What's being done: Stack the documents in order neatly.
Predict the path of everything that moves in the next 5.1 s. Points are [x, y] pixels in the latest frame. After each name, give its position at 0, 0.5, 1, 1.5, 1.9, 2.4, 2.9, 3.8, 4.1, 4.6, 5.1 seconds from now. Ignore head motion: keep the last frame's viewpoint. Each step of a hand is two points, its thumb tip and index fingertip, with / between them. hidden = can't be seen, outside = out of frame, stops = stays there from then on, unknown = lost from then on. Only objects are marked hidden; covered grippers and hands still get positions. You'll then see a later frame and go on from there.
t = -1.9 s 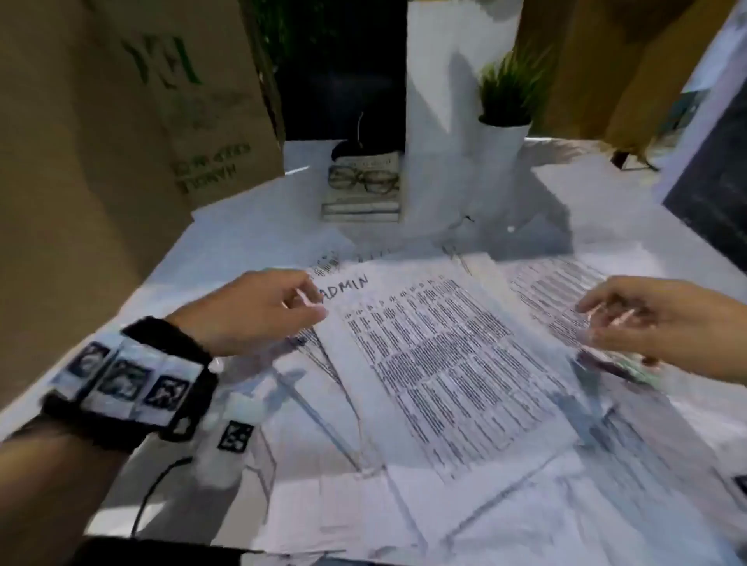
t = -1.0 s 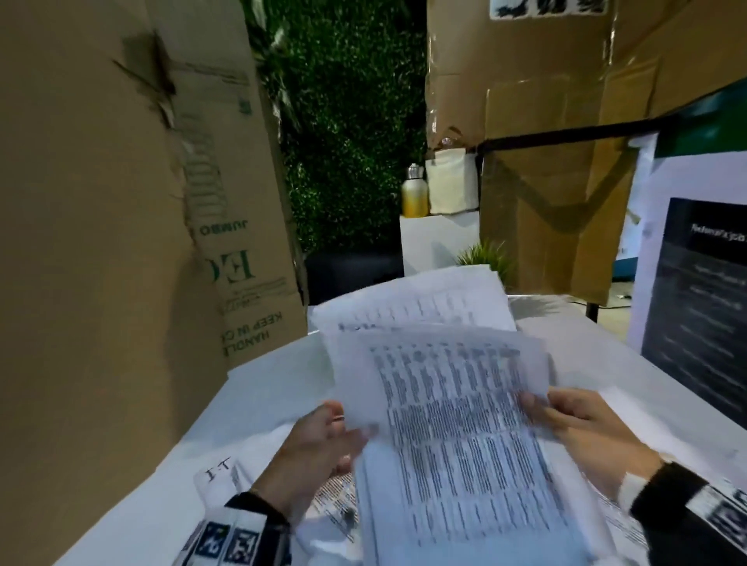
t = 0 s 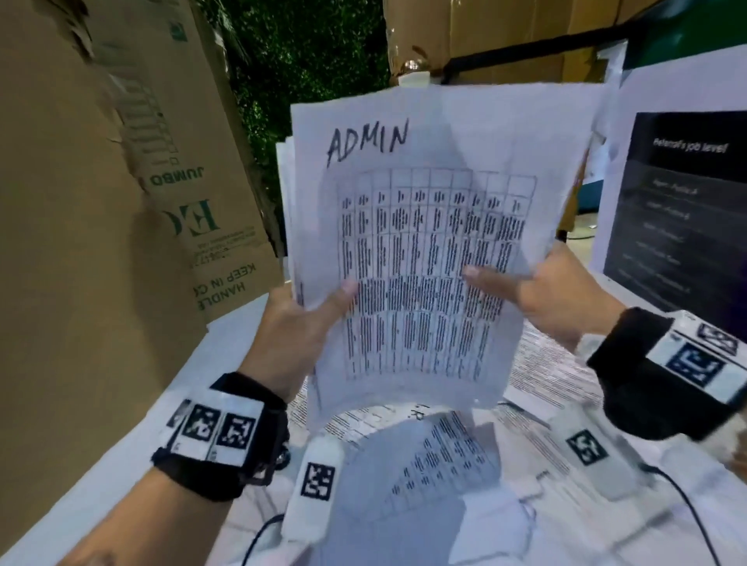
paper stack marked ADMIN: [420, 274] [348, 237] [403, 343] [421, 350] [434, 348] [465, 314] [468, 201] [414, 322] [404, 332] [393, 323] [380, 307]
printed sheet marked I.T: [549, 371] [549, 371] [553, 376] [560, 376] [569, 336] [521, 236] [605, 126] hidden hidden hidden hidden
printed table sheet: hidden [580, 465] [580, 465] [580, 465] [580, 465] [580, 465] [580, 465] [554, 390] [553, 383] [547, 292] [479, 322]
left hand: [356, 280]/[348, 272] [294, 214]/[292, 210] [344, 338]/[357, 332] [368, 346]/[376, 342] [377, 340]/[389, 346] [404, 309]/[416, 323] [397, 209]/[376, 157] [363, 335]/[370, 335] [356, 345]/[360, 343] [351, 342]/[352, 331] [329, 323]/[322, 296]
right hand: [456, 274]/[465, 243] [574, 162]/[561, 177] [524, 364]/[563, 341] [552, 355]/[592, 325] [592, 269]/[585, 277] [568, 245]/[549, 252] [519, 224]/[545, 219] [566, 358]/[597, 305] [571, 359]/[598, 334] [583, 267]/[578, 269] [456, 272]/[439, 287]

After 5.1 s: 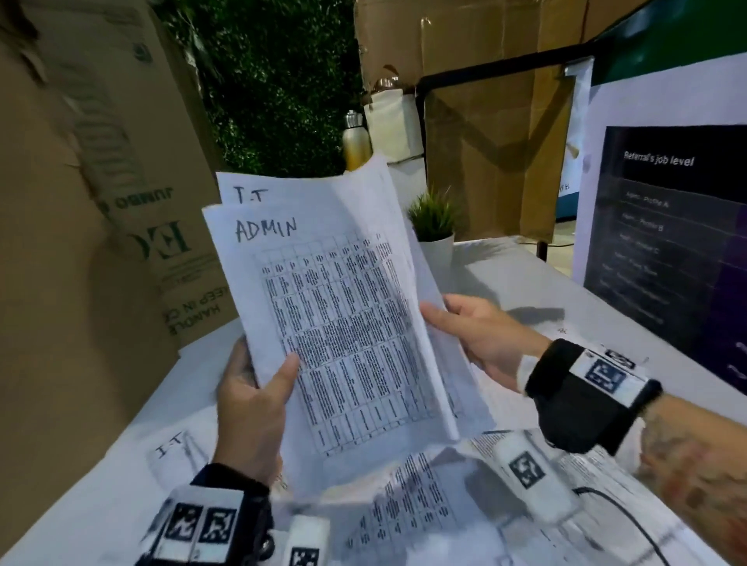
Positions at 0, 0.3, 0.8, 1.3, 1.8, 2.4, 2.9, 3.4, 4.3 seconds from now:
paper stack marked ADMIN: [344, 338] [273, 379] [249, 393] [264, 380] [291, 416] [271, 390] [315, 363] [336, 367] [292, 396]
printed table sheet: [403, 502] [403, 502] [403, 502] [403, 502] [417, 446] [440, 387] [407, 290] hidden hidden
printed table sheet: hidden hidden hidden hidden hidden hidden hidden [373, 490] [425, 450]
left hand: [293, 356]/[285, 327] [201, 400]/[203, 383] [182, 421]/[188, 397] [199, 400]/[204, 372] [226, 423]/[225, 393] [204, 405]/[196, 365] [253, 380]/[247, 350] [259, 354]/[252, 313] [233, 396]/[238, 396]
right hand: [420, 301]/[407, 314] [364, 367]/[386, 364] [371, 362]/[375, 359] [390, 347]/[384, 379] [409, 415]/[420, 394] [447, 338]/[457, 340] [377, 298]/[372, 309] [383, 327]/[375, 293] [423, 408]/[460, 362]

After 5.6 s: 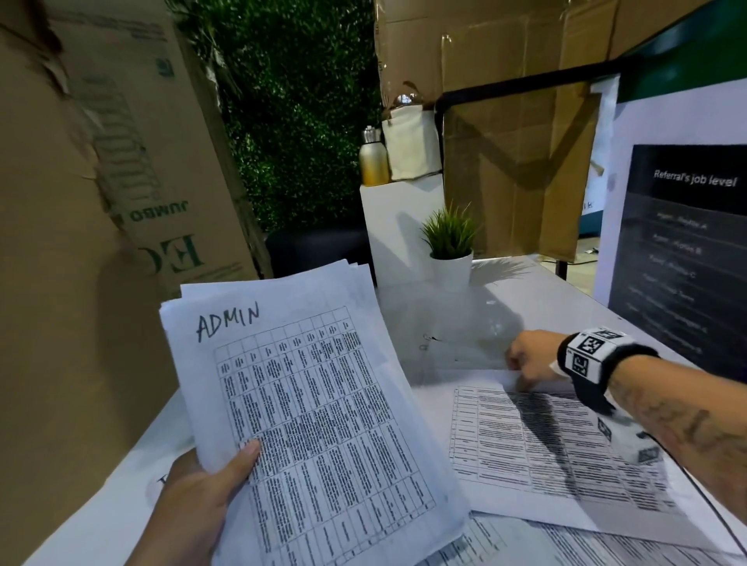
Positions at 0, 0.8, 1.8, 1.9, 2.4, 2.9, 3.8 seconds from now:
paper stack marked ADMIN: [321, 432] [387, 371] [384, 373] [380, 377] [388, 381] [368, 339] [261, 423]
printed table sheet: [549, 449] [519, 290] hidden hidden hidden hidden hidden
printed sheet marked IT: hidden hidden outside outside outside outside [437, 539]
left hand: [261, 436]/[255, 425] [320, 392]/[333, 376] [304, 372]/[279, 324] [298, 365]/[288, 341] [310, 359]/[308, 312] [291, 298]/[302, 305] [198, 454]/[202, 463]
right hand: [520, 390]/[525, 378] [548, 270]/[540, 241] [462, 347]/[452, 309] [456, 354]/[444, 317] [459, 343]/[448, 294] [421, 288]/[415, 280] [421, 500]/[453, 466]

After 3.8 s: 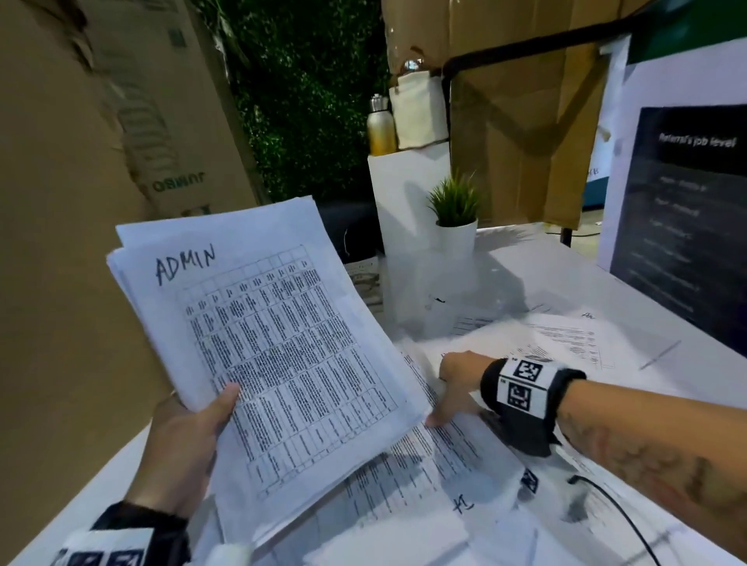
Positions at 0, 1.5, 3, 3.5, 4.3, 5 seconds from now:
paper stack marked ADMIN: [286, 362] [357, 340] [387, 333] [376, 337] [365, 336] [364, 353]
printed sheet marked IT: [438, 455] [510, 213] hidden hidden hidden hidden
printed sheet marked TASK LIST: hidden [534, 400] [534, 400] [534, 400] [534, 400] [559, 411]
left hand: [236, 383]/[238, 393] [307, 362]/[319, 352] [341, 340]/[330, 324] [329, 333]/[321, 308] [319, 322]/[311, 287] [315, 333]/[310, 320]
right hand: [424, 427]/[453, 399] [565, 222]/[563, 208] [433, 325]/[432, 303] [417, 325]/[422, 307] [317, 265]/[335, 174] [561, 380]/[600, 351]

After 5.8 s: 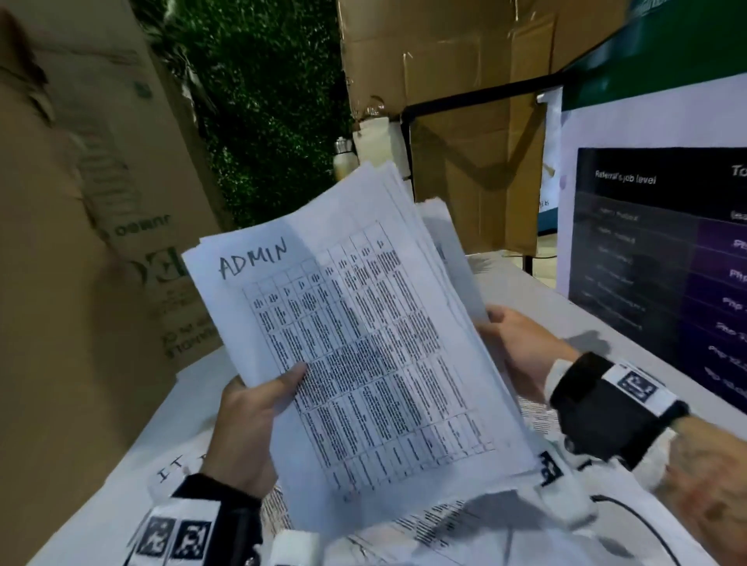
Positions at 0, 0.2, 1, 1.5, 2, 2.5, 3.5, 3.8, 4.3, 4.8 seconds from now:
paper stack marked ADMIN: [356, 362] [342, 370] [307, 389] [300, 407] [286, 387] [301, 367] [322, 410] [323, 410] [300, 386] [322, 364]
printed sheet marked TASK LIST: [461, 303] [453, 358] hidden hidden hidden hidden hidden hidden hidden hidden
printed table sheet: [438, 523] [438, 523] [438, 523] [446, 482] [423, 372] [370, 274] hidden hidden hidden hidden
printed sheet marked ADMIN: hidden hidden hidden hidden hidden [403, 516] [433, 500] [438, 479] [399, 300] [416, 227]
left hand: [303, 368]/[309, 349] [287, 370]/[281, 344] [243, 399]/[236, 376] [249, 421]/[242, 449] [232, 414]/[240, 396] [251, 395]/[254, 380] [269, 426]/[258, 452] [266, 426]/[261, 447] [252, 416]/[266, 395] [283, 391]/[255, 353]
right hand: [452, 318]/[443, 321] [430, 291]/[410, 310] [341, 356]/[351, 340] [444, 454]/[437, 380] [428, 364]/[435, 369] [412, 336]/[392, 357] [420, 399]/[433, 375] [419, 407]/[428, 416] [424, 339]/[406, 335] [391, 358]/[388, 336]

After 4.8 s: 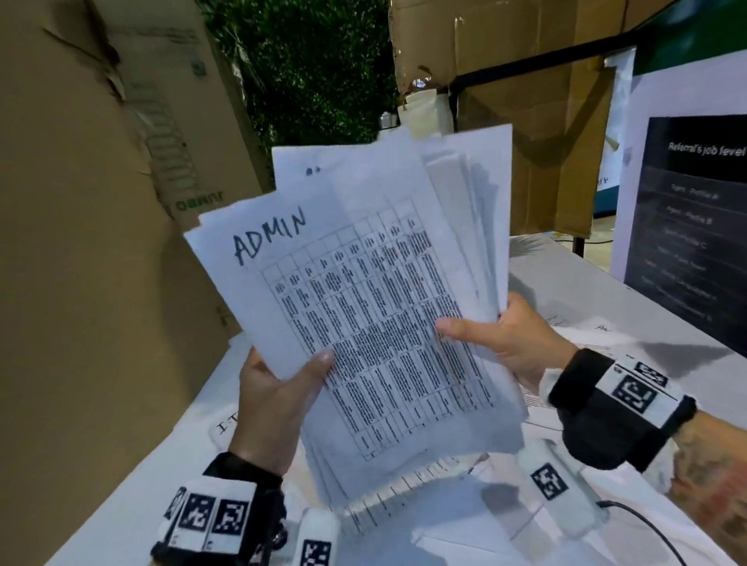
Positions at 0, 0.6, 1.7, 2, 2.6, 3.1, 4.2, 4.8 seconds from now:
paper stack marked ADMIN: [373, 333] [393, 320] [326, 389] [334, 417] [359, 416] [378, 414] [380, 394] [378, 376]
printed sheet marked ADMIN: [473, 198] [380, 130] hidden hidden hidden hidden hidden hidden
printed table sheet: [569, 347] [569, 347] [569, 347] [569, 347] [569, 347] [527, 361] [517, 335] [524, 223]
left hand: [336, 356]/[309, 319] [337, 315]/[311, 287] [281, 364]/[274, 389] [283, 411]/[268, 446] [304, 413]/[308, 410] [323, 405]/[323, 398] [344, 396]/[333, 385] [318, 381]/[325, 363]
right hand: [443, 330]/[438, 309] [444, 282]/[438, 261] [482, 371]/[501, 370] [483, 426]/[476, 376] [487, 374]/[495, 356] [538, 358]/[544, 332] [523, 320]/[519, 312] [584, 214]/[579, 196]

